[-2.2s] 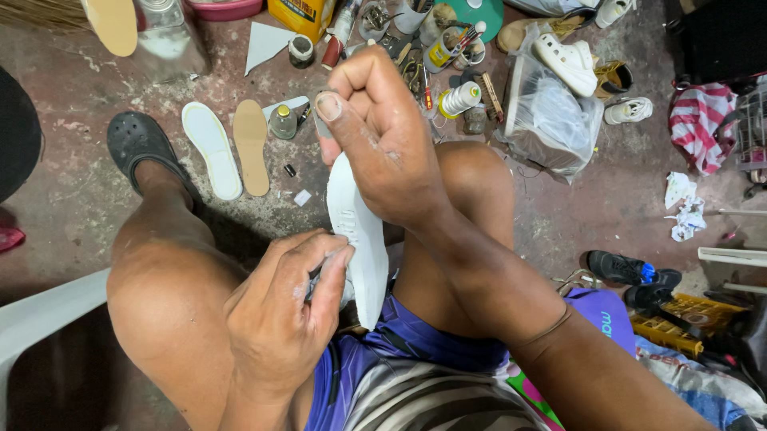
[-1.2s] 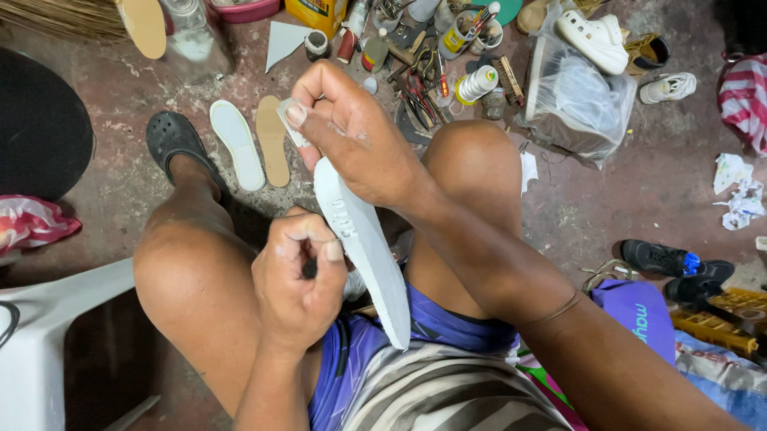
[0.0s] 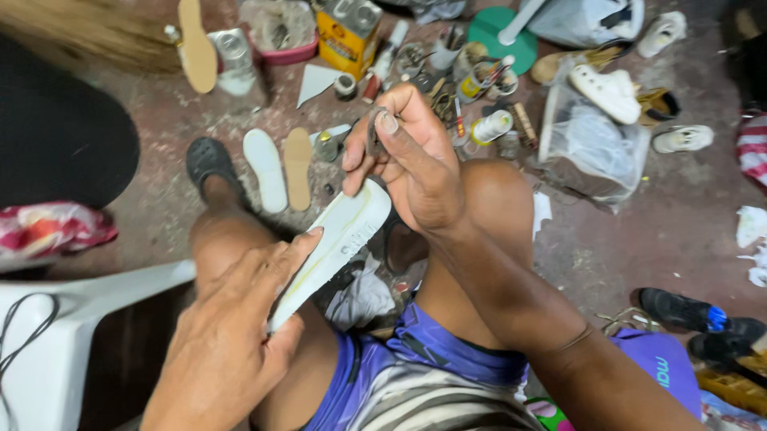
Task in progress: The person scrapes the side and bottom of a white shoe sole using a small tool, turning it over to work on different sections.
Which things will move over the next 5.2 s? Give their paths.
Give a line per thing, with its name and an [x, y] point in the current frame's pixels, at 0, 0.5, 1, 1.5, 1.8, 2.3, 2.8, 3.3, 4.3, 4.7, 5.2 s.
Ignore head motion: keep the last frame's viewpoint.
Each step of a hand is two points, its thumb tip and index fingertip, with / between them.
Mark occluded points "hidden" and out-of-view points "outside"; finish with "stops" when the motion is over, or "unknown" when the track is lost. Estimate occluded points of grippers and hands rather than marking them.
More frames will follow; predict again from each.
white shoe sole: [314, 266] [261, 288] [247, 280] [242, 286] stops
small metal blade: [373, 132] [308, 164] [307, 176] [325, 183] [322, 254] [321, 256] [318, 254] [317, 253] [319, 224] [315, 241] [314, 252]
left hand: [294, 323]/[306, 233] [256, 325]/[265, 252] [253, 313]/[272, 247] [278, 287]/[270, 253] [278, 285]/[268, 252] [277, 285]/[266, 252] [278, 284]/[267, 250] [279, 283]/[267, 247] [279, 284]/[269, 250] [274, 283]/[261, 246] [281, 285]/[265, 245]
right hand: [388, 119]/[381, 121] [319, 153]/[318, 154] [314, 166]/[315, 165] [322, 171]/[333, 177] [323, 247]/[328, 247] [323, 249]/[325, 249] [317, 249]/[324, 247] [317, 249]/[326, 248] [317, 213]/[319, 214] [321, 235]/[326, 235] [315, 246]/[321, 248]

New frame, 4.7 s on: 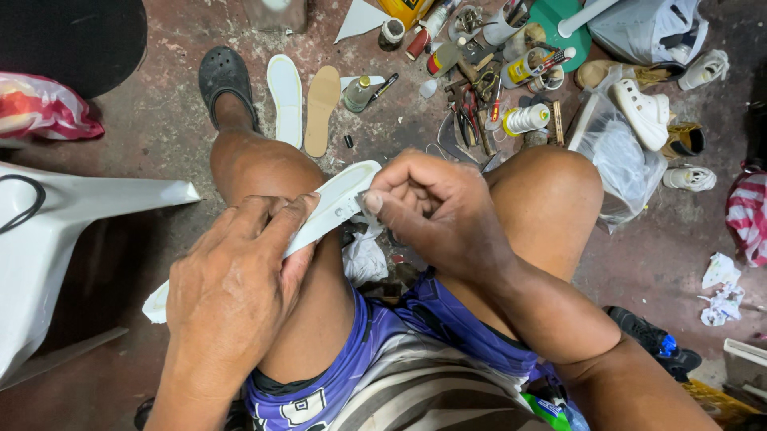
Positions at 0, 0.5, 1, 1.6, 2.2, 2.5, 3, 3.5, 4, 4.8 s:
white shoe sole: [278, 236] [278, 238] [278, 235] [278, 235] [279, 235] [279, 235] [276, 234] [270, 237] [243, 233] [244, 245]
small metal blade: [366, 207] [358, 219] [360, 217] [359, 215] [359, 215] [359, 215] [358, 214] [353, 213] [345, 227] [341, 203]
left hand: [311, 241]/[307, 198] [316, 245]/[311, 198] [317, 243]/[309, 195] [317, 239]/[309, 195] [319, 241]/[309, 195] [317, 240]/[309, 195] [312, 244]/[309, 192] [307, 244]/[311, 194] [269, 249]/[294, 205] [279, 255]/[284, 216]
right hand: [374, 202]/[378, 203] [361, 212]/[366, 216] [363, 209]/[369, 213] [362, 207]/[369, 211] [362, 209]/[368, 211] [361, 211]/[369, 213] [361, 205]/[369, 208] [357, 208]/[364, 205] [344, 221]/[353, 223] [349, 195]/[355, 195]

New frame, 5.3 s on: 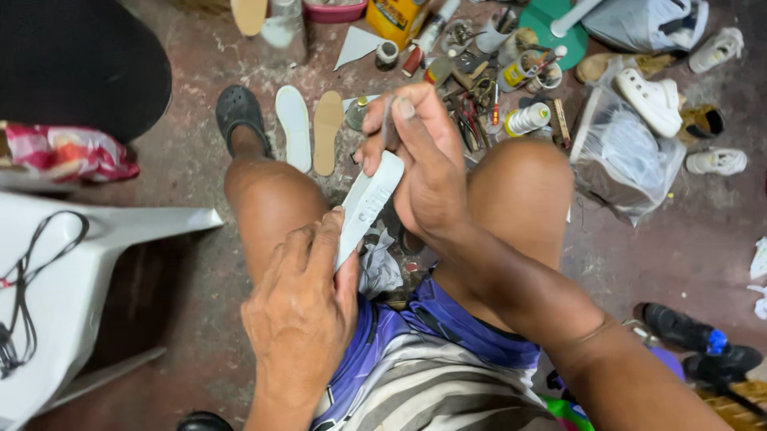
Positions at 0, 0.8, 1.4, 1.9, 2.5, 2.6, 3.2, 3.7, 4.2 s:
white shoe sole: [345, 237] [363, 188] [338, 152] [345, 152] stops
small metal blade: [389, 122] outside [360, 150] [351, 135] [355, 129] stops
left hand: [351, 252]/[337, 212] [338, 82]/[394, 81] [265, 68]/[317, 52] [274, 78]/[315, 56] [284, 79]/[323, 59] [284, 76]/[323, 57] [284, 80]/[323, 71] [288, 79]/[325, 65] [287, 81]/[324, 76]
right hand: [407, 104]/[393, 112] outside [371, 155]/[372, 146] [362, 145]/[362, 133] [366, 139]/[365, 129] stops

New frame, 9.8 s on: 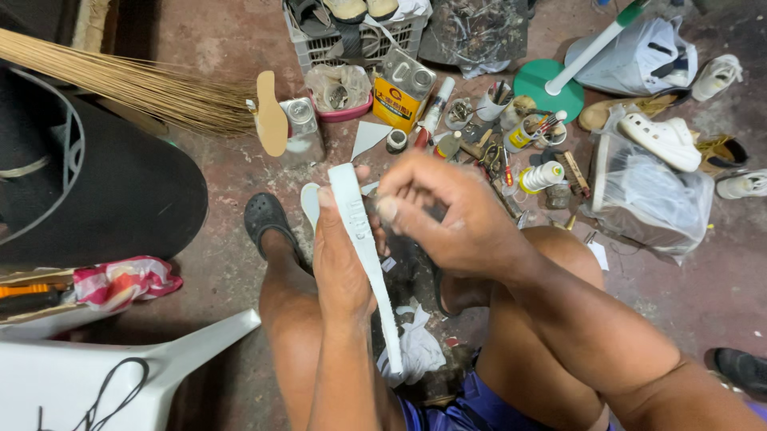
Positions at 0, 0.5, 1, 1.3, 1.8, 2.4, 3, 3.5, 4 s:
white shoe sole: [368, 257] [412, 268] [418, 267] [410, 252] [407, 245] [415, 253] [424, 229] [364, 218] [361, 218]
small metal blade: [378, 208] [369, 150] [399, 149] [381, 152] [371, 162] [403, 137] [425, 127] [399, 221] [390, 225]
left hand: [317, 196]/[362, 175] [374, 202]/[407, 199] [397, 251]/[388, 240] [404, 255]/[387, 245] [391, 249]/[375, 241] [396, 248]/[387, 246] [450, 279]/[408, 184] [371, 261]/[344, 178] [367, 263]/[343, 181]
right hand: [382, 206]/[382, 200] [379, 151]/[383, 149] [409, 149]/[414, 146] [398, 154]/[406, 148] [379, 164]/[388, 154] [413, 137]/[421, 136] [435, 128]/[438, 126] [409, 217]/[413, 206] [400, 230]/[401, 219]

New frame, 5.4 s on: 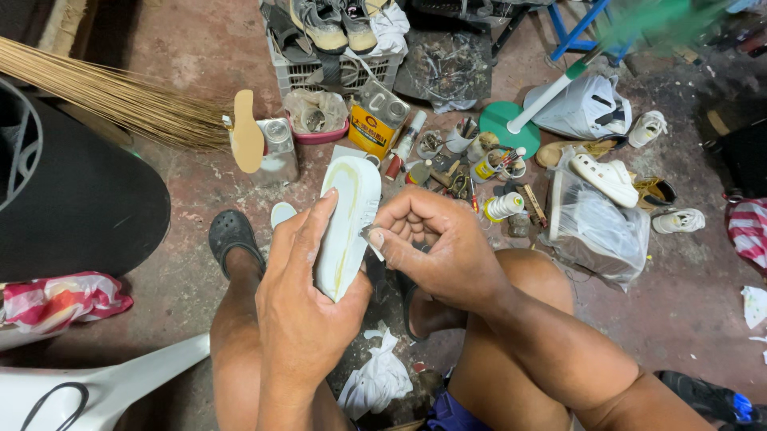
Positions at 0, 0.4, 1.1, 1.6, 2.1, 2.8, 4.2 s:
small metal blade: [372, 239] [368, 238] [366, 235] [366, 235] [364, 230] [358, 231] [363, 242]
left hand: [353, 269]/[327, 192] [351, 268]/[324, 192] [356, 262]/[321, 191] [357, 261]/[322, 194] [364, 250]/[313, 185] [355, 240]/[294, 185] [364, 256]/[261, 183]
right hand: [377, 241]/[380, 234] [373, 239]/[375, 234] [369, 232]/[370, 229] [367, 231]/[368, 231] [363, 226]/[367, 224] [360, 230]/[364, 224] [366, 242]/[370, 237]

